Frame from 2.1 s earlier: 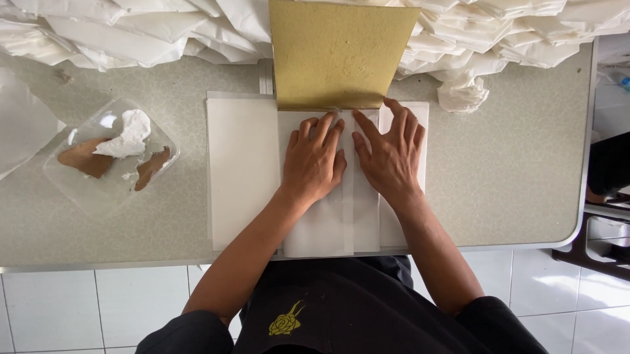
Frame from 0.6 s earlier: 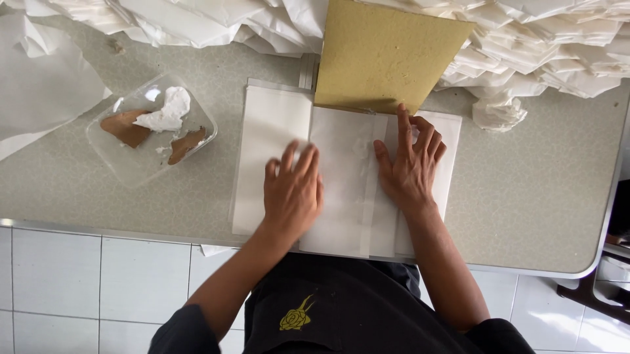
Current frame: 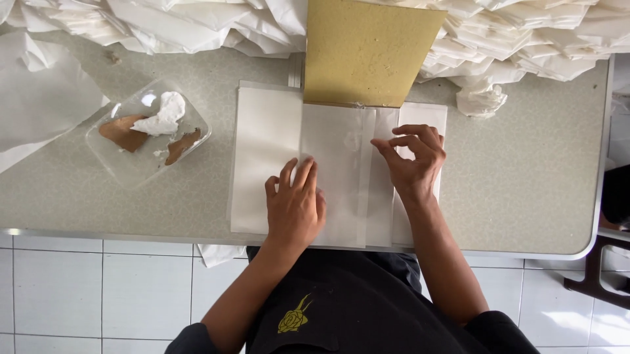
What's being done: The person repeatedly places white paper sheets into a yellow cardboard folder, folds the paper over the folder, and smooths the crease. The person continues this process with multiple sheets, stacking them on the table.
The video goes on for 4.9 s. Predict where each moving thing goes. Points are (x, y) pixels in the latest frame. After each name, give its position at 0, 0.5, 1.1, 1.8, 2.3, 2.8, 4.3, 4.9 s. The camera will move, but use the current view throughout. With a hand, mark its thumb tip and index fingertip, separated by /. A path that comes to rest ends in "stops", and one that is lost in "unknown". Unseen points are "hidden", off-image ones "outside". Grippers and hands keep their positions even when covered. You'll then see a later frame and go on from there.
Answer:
yellow cardboard template: (364, 55) (364, 55) (364, 55) (364, 55) (364, 55) (364, 55) (291, 220) (325, 229)
folded white paper sleeve: (345, 177) (345, 177) (345, 177) (345, 170) (348, 172) (348, 171) (423, 92) (374, 81)
left hand: (318, 193)/(315, 166) (315, 134)/(310, 108) (315, 223)/(307, 200) (323, 151)/(327, 122) (327, 151)/(327, 118) (314, 178)/(325, 162) (261, 134)/(274, 140) (309, 79)/(309, 84)
right hand: (375, 138)/(388, 149) (371, 139)/(387, 106) (371, 138)/(386, 106) (345, 129)/(339, 99) (369, 136)/(375, 114) (384, 162)/(380, 145) (277, 126)/(263, 80) (273, 189)/(272, 182)

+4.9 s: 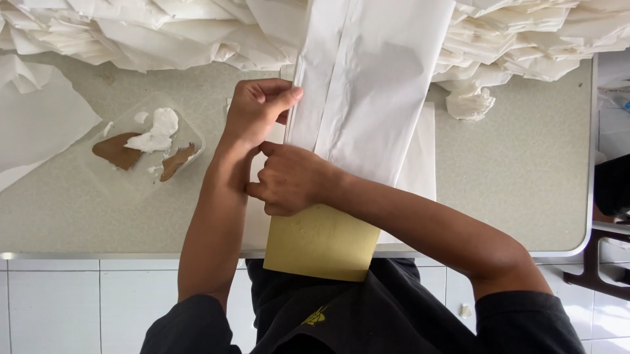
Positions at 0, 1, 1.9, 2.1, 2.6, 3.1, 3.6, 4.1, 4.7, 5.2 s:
yellow cardboard template: (323, 236) (348, 223) (343, 245) (345, 237) (350, 253) stops
folded white paper sleeve: (364, 88) (353, 77) (343, 115) (338, 113) (340, 131) (342, 138) stops
left hand: (300, 89)/(300, 93) (289, 88)/(287, 89) (280, 38)/(255, 28) (365, 149)/(363, 128) (375, 195)/(381, 174) (373, 200)/(379, 176) (372, 201)/(377, 180) stops
right hand: (270, 198)/(269, 191) (385, 148)/(425, 119) (373, 168)/(408, 141) (375, 165)/(412, 135) (382, 90)/(409, 67) (348, 101)/(348, 83) (344, 110)/(338, 87) (339, 112)/(337, 85) (328, 82)/(335, 84) (316, 83)/(328, 80)

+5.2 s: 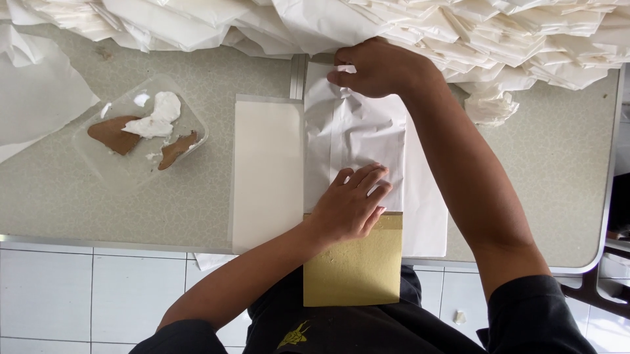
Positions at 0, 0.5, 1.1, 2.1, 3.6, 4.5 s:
left hand: (381, 207)/(385, 189) (381, 205)/(382, 181) (372, 192)/(348, 122) (344, 151)/(323, 121) (323, 119)/(320, 90) (319, 124)/(325, 132)
right hand: (330, 77)/(342, 75) (333, 90)/(340, 62) (329, 72)/(335, 58) (351, 133)/(347, 113) (374, 104)/(392, 66) (327, 60)/(325, 51)

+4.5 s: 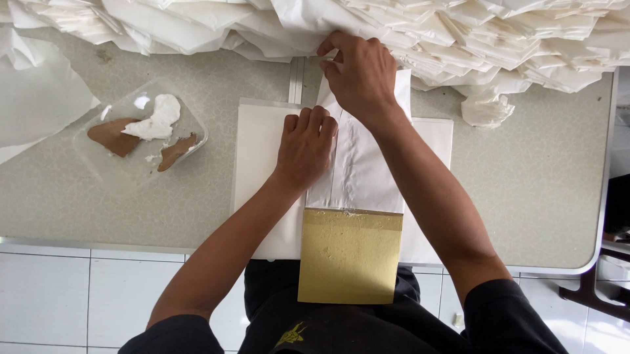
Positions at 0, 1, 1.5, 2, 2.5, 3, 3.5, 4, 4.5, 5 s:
left hand: (318, 125)/(325, 133) (334, 133)/(342, 118) (339, 135)/(333, 128) (336, 123)/(323, 103) (330, 125)/(328, 111) (327, 121)/(327, 108) (334, 125)/(338, 119) (351, 129)/(361, 105) (369, 142)/(361, 93) (350, 137)/(345, 143)
right hand: (327, 62)/(324, 53) (398, 131)/(389, 122) (382, 137)/(390, 119) (337, 108)/(353, 90) (361, 136)/(356, 113) (353, 135)/(347, 108) (391, 128)/(415, 107) (397, 127)/(400, 115) (402, 126)/(399, 118) (393, 141)/(385, 141)

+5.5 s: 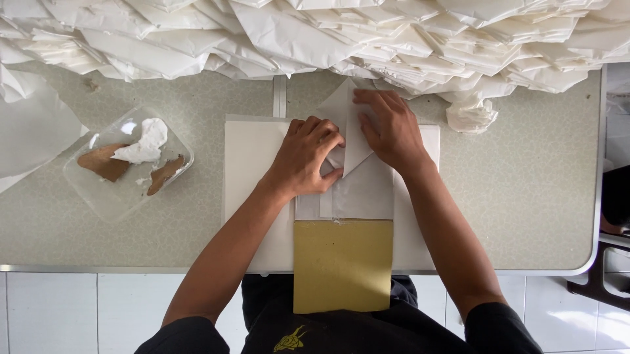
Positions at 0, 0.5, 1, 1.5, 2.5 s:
left hand: (342, 172)/(340, 147) (337, 171)/(344, 157) (335, 172)/(341, 151) (336, 171)/(359, 120) (330, 176)/(332, 162)
right hand: (365, 117)/(356, 99) (352, 87)/(343, 76) (340, 81)/(337, 75) (347, 81)/(337, 70) (357, 115)/(356, 106)

